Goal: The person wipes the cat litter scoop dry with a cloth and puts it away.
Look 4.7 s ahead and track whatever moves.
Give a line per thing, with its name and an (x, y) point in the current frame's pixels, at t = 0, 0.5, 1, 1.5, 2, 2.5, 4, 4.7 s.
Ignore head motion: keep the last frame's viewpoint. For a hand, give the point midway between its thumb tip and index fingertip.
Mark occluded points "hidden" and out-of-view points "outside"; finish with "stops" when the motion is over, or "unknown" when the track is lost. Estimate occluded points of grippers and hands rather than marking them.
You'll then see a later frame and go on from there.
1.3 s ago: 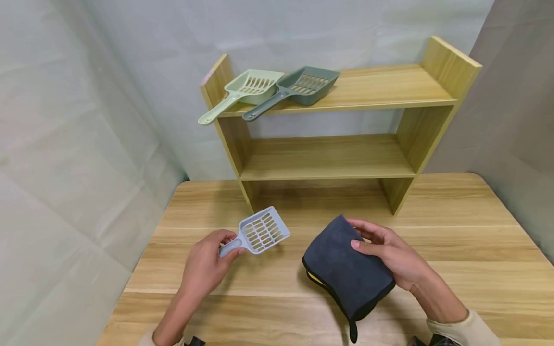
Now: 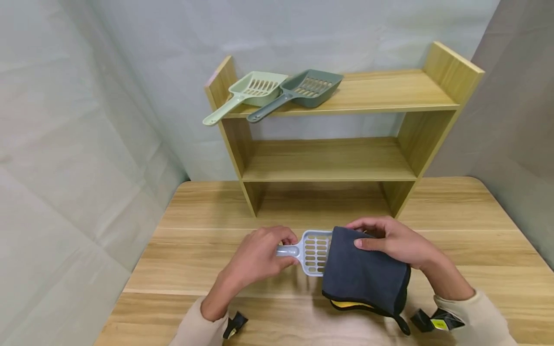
light blue litter scoop: (313, 253) (317, 249) (314, 249) (315, 245) (311, 248) (311, 246) (310, 244) (310, 238)
dark gray and yellow cloth: (364, 271) (355, 265) (347, 265) (351, 261) (345, 265) stops
left hand: (287, 256) (294, 254) (299, 253) (293, 250) (299, 252) (298, 252) (294, 250) (286, 244)
right hand: (341, 238) (330, 236) (325, 234) (334, 230) (321, 238) stops

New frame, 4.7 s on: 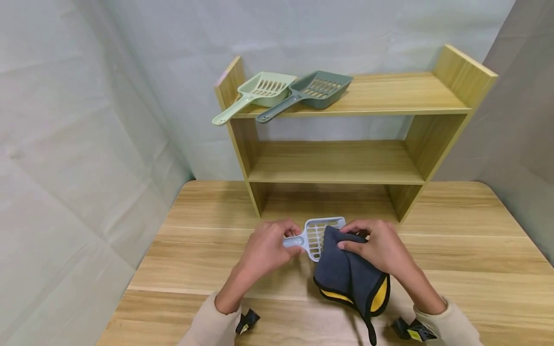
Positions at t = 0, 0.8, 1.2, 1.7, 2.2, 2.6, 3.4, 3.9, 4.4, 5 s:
light blue litter scoop: (316, 239) (316, 239) (309, 232) (304, 226) (315, 228) (323, 226) (325, 221) (315, 217) (321, 216) (320, 218)
dark gray and yellow cloth: (350, 269) (349, 270) (362, 257) (370, 245) (361, 246) (359, 251) (343, 256) (355, 244) (342, 250) (344, 251)
left hand: (291, 246) (291, 246) (282, 240) (274, 234) (283, 237) (291, 235) (293, 233) (283, 229) (290, 230) (288, 230)
right hand: (329, 240) (332, 240) (346, 227) (359, 216) (350, 213) (347, 212) (341, 221) (353, 209) (342, 216) (342, 215)

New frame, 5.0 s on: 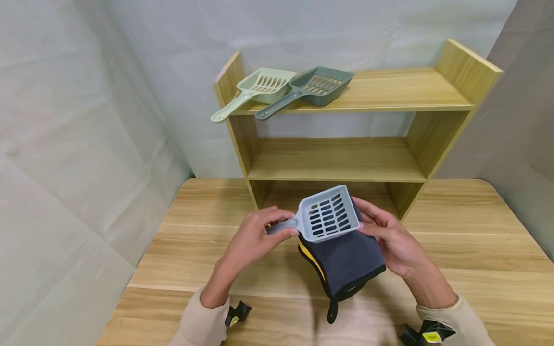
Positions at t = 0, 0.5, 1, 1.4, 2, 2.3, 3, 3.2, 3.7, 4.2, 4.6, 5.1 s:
light blue litter scoop: (320, 216) (315, 220) (323, 224) (314, 221) (314, 219) (316, 221) (304, 222) (306, 228) (318, 240) (323, 249) (315, 248) (326, 253)
dark gray and yellow cloth: (345, 250) (352, 246) (340, 258) (349, 253) (342, 264) (339, 263) (359, 244) (358, 242) (362, 246) (364, 256) (365, 254) (367, 265)
left hand: (288, 229) (284, 230) (290, 232) (281, 229) (282, 228) (283, 229) (272, 228) (274, 232) (284, 243) (289, 248) (282, 247) (292, 251)
right hand: (343, 213) (347, 210) (339, 220) (342, 217) (336, 222) (335, 224) (351, 212) (352, 210) (343, 214) (339, 224) (346, 223) (333, 230)

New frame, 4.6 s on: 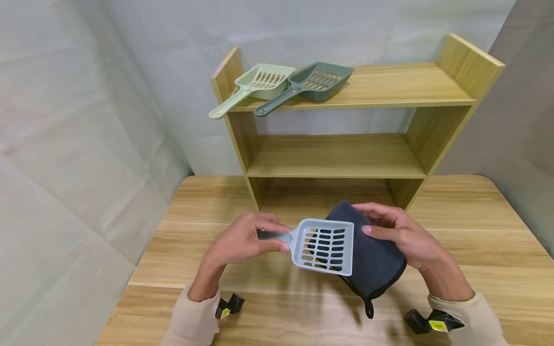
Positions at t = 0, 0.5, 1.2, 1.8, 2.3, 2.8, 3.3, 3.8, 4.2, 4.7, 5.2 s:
light blue litter scoop: (315, 245) (326, 251) (316, 241) (312, 241) (314, 241) (310, 236) (300, 210) (308, 198) (313, 196) (306, 197) (303, 198)
dark gray and yellow cloth: (365, 251) (367, 262) (358, 253) (357, 252) (357, 252) (358, 251) (354, 254) (333, 258) (319, 261) (325, 253) (330, 248)
left hand: (282, 244) (291, 249) (282, 242) (279, 241) (281, 240) (277, 238) (268, 218) (276, 211) (282, 210) (275, 210) (271, 211)
right hand: (346, 220) (332, 227) (337, 220) (338, 221) (338, 221) (341, 219) (343, 220) (331, 225) (320, 231) (327, 222) (333, 218)

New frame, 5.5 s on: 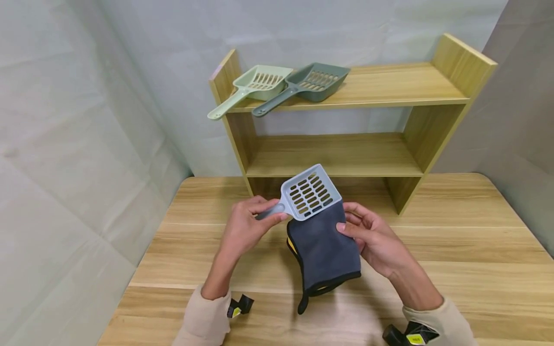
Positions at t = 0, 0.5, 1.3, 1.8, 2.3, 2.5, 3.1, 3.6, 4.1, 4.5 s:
light blue litter scoop: (306, 195) (310, 195) (304, 196) (308, 196) (307, 194) (307, 194) (315, 184) (333, 164) (348, 134) (360, 110)
dark gray and yellow cloth: (324, 248) (313, 257) (330, 246) (313, 259) (306, 276) (317, 274) (334, 264) (335, 266) (338, 267) (341, 269)
left hand: (275, 210) (280, 210) (274, 210) (278, 211) (277, 212) (275, 215) (280, 207) (290, 187) (302, 158) (313, 131)
right hand: (327, 220) (315, 229) (332, 216) (313, 231) (301, 244) (314, 241) (336, 235) (339, 237) (341, 240) (344, 241)

